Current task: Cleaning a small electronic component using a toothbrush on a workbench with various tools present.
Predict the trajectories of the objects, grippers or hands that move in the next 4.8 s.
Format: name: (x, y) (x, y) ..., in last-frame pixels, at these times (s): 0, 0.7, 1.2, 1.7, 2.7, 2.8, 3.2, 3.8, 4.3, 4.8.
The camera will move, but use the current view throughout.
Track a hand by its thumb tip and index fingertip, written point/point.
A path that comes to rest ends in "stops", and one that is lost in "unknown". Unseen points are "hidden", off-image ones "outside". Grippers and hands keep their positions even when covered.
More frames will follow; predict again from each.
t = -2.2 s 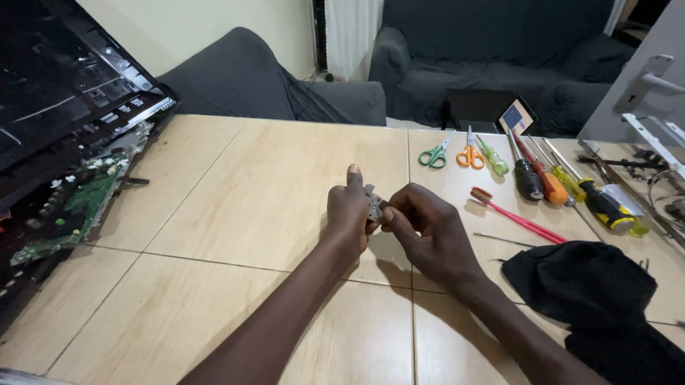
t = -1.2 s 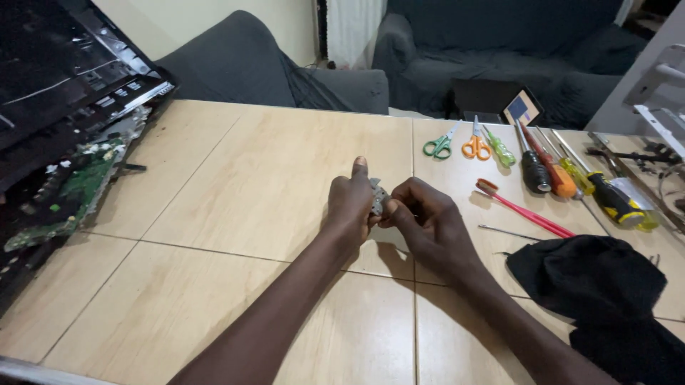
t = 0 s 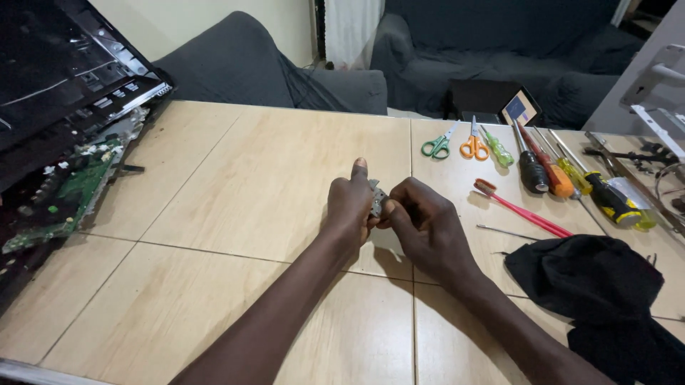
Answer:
left hand: (360, 161)/(369, 190) (358, 162)/(368, 188) (360, 162)/(369, 189) (361, 165)/(373, 189) (366, 166)/(379, 190) (366, 166)/(377, 192) (371, 166)/(380, 191) (361, 162)/(372, 190) (346, 161)/(369, 183) (380, 161)/(388, 184)
right hand: (387, 199)/(382, 211) (387, 202)/(384, 215) (392, 203)/(388, 213) (385, 201)/(382, 210) (385, 202)/(380, 194) (387, 202)/(382, 193) (385, 204)/(382, 196) (393, 202)/(390, 196) (397, 190)/(395, 183) (400, 188)/(397, 192)

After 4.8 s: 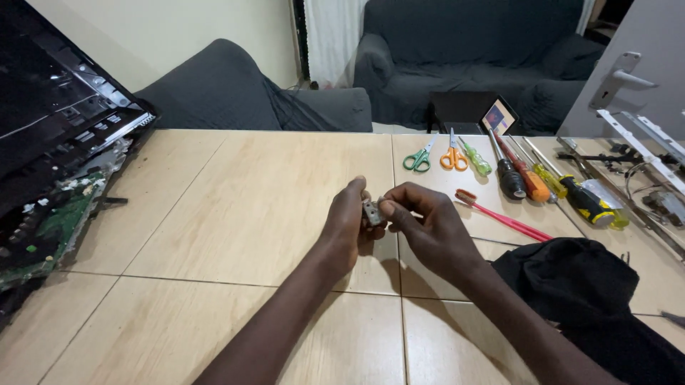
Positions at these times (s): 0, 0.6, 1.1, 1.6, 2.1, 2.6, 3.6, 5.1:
small metal electronic component: (372, 213) (376, 234) (365, 213) (367, 207) (370, 210) (371, 212) (366, 209) (365, 217)
left hand: (362, 178)/(371, 200) (385, 181)/(392, 214) (350, 174)/(376, 192) (378, 181)/(383, 200) (378, 191)/(379, 204) (379, 202)/(380, 205) (381, 205)/(373, 209) (381, 205)/(373, 207)
right hand: (381, 204)/(378, 208) (392, 223)/(390, 229) (380, 208)/(382, 204) (382, 206)/(378, 200) (380, 211)/(377, 208) (381, 204)/(379, 203) (381, 198)/(379, 198) (378, 207)/(371, 202)

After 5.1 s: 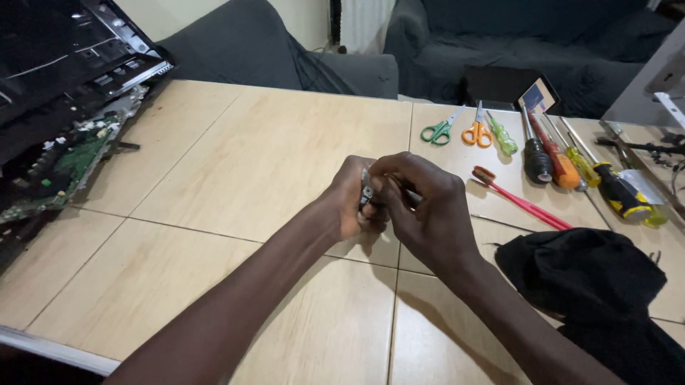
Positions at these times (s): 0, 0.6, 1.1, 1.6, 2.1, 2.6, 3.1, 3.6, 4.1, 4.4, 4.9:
small metal electronic component: (366, 189) (368, 187) (369, 186) (357, 171) (359, 170) (363, 170) (363, 167) (367, 169) (374, 179) (375, 173) (353, 168)
pink-red toothbrush: (519, 200) (519, 200) (519, 200) (481, 175) (437, 145) (417, 152) (414, 155) (388, 174) (440, 140) (467, 128) (391, 177)
flat metal cutter blade: (410, 195) (417, 192) (404, 218) (394, 238) stops
left hand: (385, 179)/(376, 180) (387, 182)/(374, 180) (389, 178)/(376, 180) (370, 156)/(359, 167) (368, 159)/(357, 168) (371, 163)/(362, 170) (375, 156)/(359, 164) (383, 156)/(365, 168) (389, 160)/(378, 171) (391, 143)/(378, 159) (358, 120)/(368, 148)
right hand: (377, 179)/(369, 173) (380, 174)/(375, 169) (382, 184)/(376, 183) (485, 176)/(489, 163) (463, 151)/(457, 151) (441, 151)/(431, 154) (432, 150)/(430, 155) (415, 158)/(403, 172) (478, 125)/(460, 138) (487, 122)/(488, 147) (403, 179)/(405, 195)

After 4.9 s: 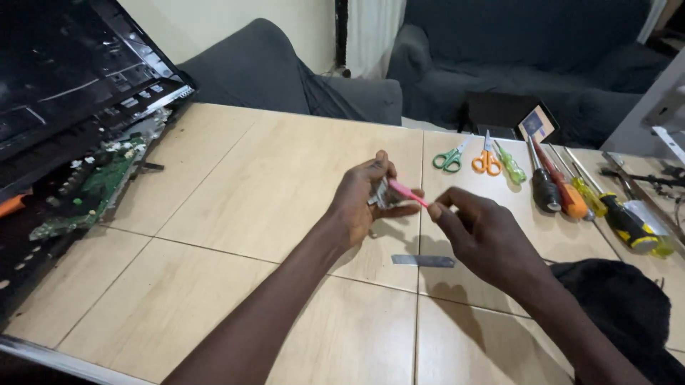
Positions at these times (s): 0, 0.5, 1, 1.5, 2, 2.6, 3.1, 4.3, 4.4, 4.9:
small metal electronic component: (380, 192) (387, 190) (385, 202) (392, 213) (381, 200) (383, 195) (370, 185) stops
pink-red toothbrush: (425, 203) (418, 205) (413, 217) (421, 201) (444, 204) (417, 205) (407, 208) (443, 197) (436, 197) (390, 228)
left hand: (386, 148)/(395, 174) (385, 160)/(408, 171) (348, 144)/(409, 187) (359, 146)/(422, 193) (394, 154)/(399, 183) (353, 129)/(427, 181) (320, 117)/(410, 166) (386, 148)/(402, 160) (379, 137)/(403, 163) (340, 129)/(391, 173)
right hand: (431, 204)/(432, 219) (433, 212)/(429, 203) (420, 223)/(417, 219) (434, 212)/(424, 208) (451, 209)/(444, 208) (429, 222)/(425, 222) (424, 224)/(413, 223) (454, 206)/(442, 202) (450, 206)/(435, 202) (398, 229)/(398, 234)

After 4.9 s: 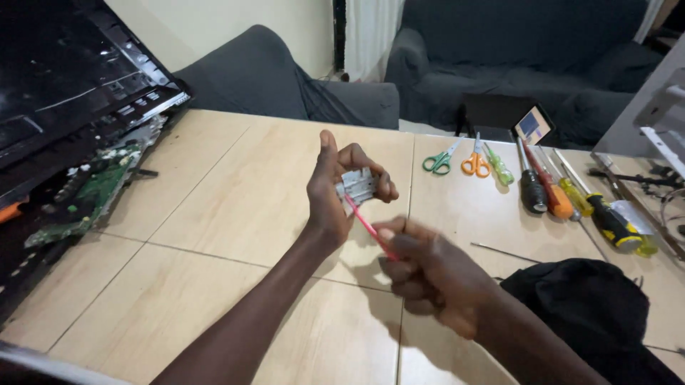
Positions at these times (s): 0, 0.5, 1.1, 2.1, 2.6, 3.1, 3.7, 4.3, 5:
small metal electronic component: (356, 187) (361, 187) (345, 182) (372, 199) (370, 189) (371, 183) (363, 186) (368, 196) (357, 188)
pink-red toothbrush: (372, 231) (377, 210) (394, 215) (403, 218) (405, 202) (384, 225) (385, 216) (396, 209) (399, 211)
left hand: (323, 135)/(374, 177) (320, 137)/(376, 173) (314, 139)/(357, 165) (341, 137)/(401, 195) (330, 157)/(396, 166) (351, 141)/(394, 186) (318, 135)/(385, 173) (325, 163)/(393, 177) (314, 141)/(390, 178)
right hand: (383, 232)/(383, 237) (394, 238)/(385, 218) (403, 221)/(398, 227) (419, 228)/(408, 219) (410, 219)/(403, 197) (396, 239)/(399, 240) (396, 236)/(388, 235) (407, 225)/(397, 212) (415, 230)/(412, 232)

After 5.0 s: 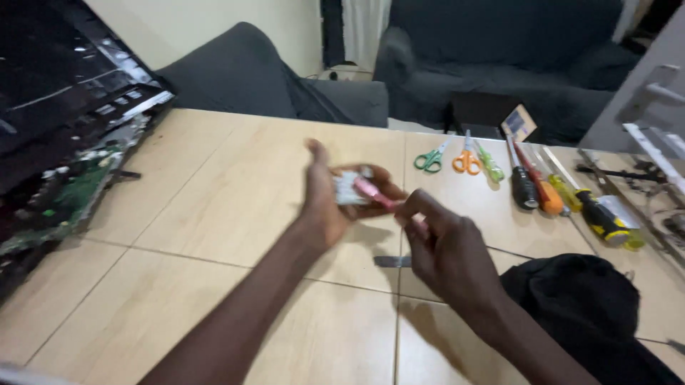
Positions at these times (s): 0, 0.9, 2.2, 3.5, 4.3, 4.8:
small metal electronic component: (351, 185) (365, 182) (345, 177) (359, 174) (313, 155) (323, 187)
pink-red toothbrush: (395, 207) (402, 212) (362, 226) (398, 216) (380, 230) (352, 207)
left hand: (307, 138)/(385, 175) (321, 129)/(395, 165) (325, 132)/(379, 171) (326, 135)/(364, 159) (288, 106)/(299, 127) (294, 121)/(318, 165)
right hand: (412, 226)/(408, 228) (409, 233)/(415, 242) (372, 243)/(369, 252) (400, 231)/(402, 219) (386, 244)/(386, 246) (364, 234)/(347, 216)

